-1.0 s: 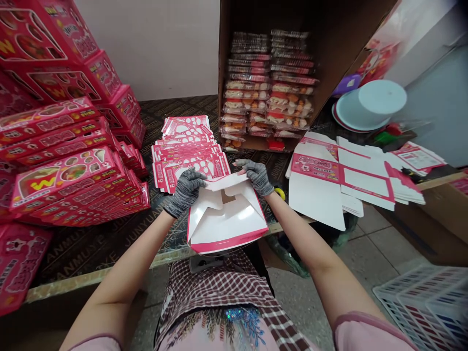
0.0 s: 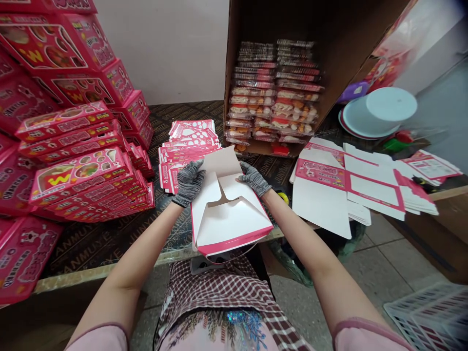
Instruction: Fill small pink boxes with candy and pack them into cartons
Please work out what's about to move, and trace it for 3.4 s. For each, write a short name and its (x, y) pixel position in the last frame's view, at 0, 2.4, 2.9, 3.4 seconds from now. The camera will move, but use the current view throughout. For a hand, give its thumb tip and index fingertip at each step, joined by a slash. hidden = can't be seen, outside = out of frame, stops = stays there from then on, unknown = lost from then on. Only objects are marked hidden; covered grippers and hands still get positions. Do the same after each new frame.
pink display carton with white interior: (229, 208) (230, 210) (220, 176) (230, 190)
left hand: (205, 170)/(203, 164) (223, 240)/(209, 221) (238, 224)/(244, 218) (241, 234)/(241, 217)
right hand: (234, 180)/(232, 164) (228, 187)/(233, 146) (301, 174)/(294, 163) (260, 203)/(258, 182)

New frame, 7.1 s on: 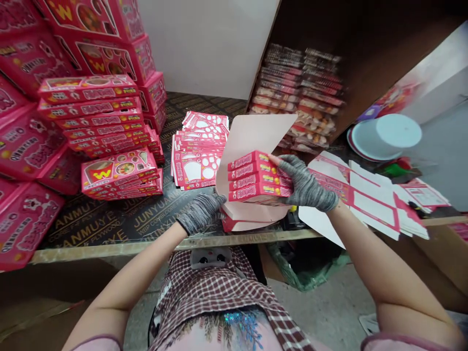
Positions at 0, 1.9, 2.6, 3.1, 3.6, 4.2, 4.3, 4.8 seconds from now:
pink display carton with white interior: (252, 190) (251, 192) (251, 192) (249, 211) (256, 195) (245, 192) stops
bunch of small pink candy boxes: (257, 177) (250, 210) stops
bunch of small pink candy boxes: (121, 175) (173, 209) (150, 175) (281, 146) (262, 186) (246, 184) (247, 179) (246, 184)
left hand: (227, 213)/(229, 204) (159, 232)/(137, 197) unknown
right hand: (269, 202)/(264, 155) (180, 222)/(155, 190) (179, 202)/(173, 147) (287, 174)/(311, 119) (255, 198)/(248, 166) (240, 195)/(232, 167) (245, 171)/(242, 155) (262, 171)/(258, 166)

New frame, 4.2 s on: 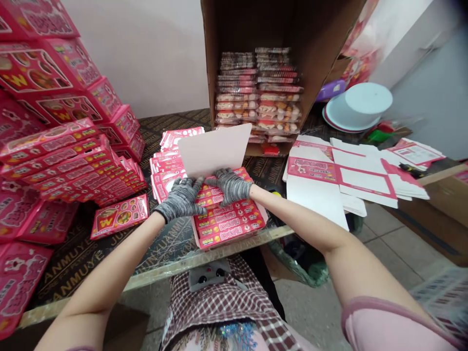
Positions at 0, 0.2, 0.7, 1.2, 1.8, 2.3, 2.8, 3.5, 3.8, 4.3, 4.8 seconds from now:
pink display carton with white interior: (223, 200) (224, 197) (224, 196) (219, 203) (219, 212) (218, 210) (219, 211) (215, 209) (217, 208) (217, 208) (213, 208)
left hand: (204, 208)/(200, 177) (204, 189)/(199, 177) (192, 193)/(194, 188) unknown
right hand: (219, 204)/(206, 178) (217, 180)/(212, 164) (236, 174)/(233, 170) (229, 186)/(238, 169) (243, 221)/(238, 206) (248, 235)/(239, 221) (251, 233)/(243, 224) (245, 234)/(236, 228) (248, 233)/(239, 231) (248, 231)/(243, 231) (258, 230)/(253, 219)

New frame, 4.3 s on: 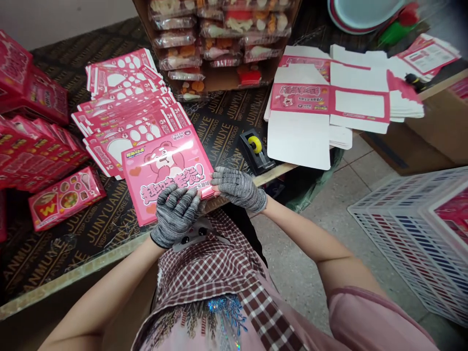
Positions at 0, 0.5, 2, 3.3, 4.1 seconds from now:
left hand: (198, 202)/(205, 196) (201, 199)/(210, 194) (192, 196)/(201, 188) (200, 189)/(204, 190) (173, 208)/(172, 206)
right hand: (215, 193)/(210, 194) (227, 190)/(221, 178) (239, 185)/(233, 187) (272, 162)/(272, 165) (257, 186)/(251, 183)

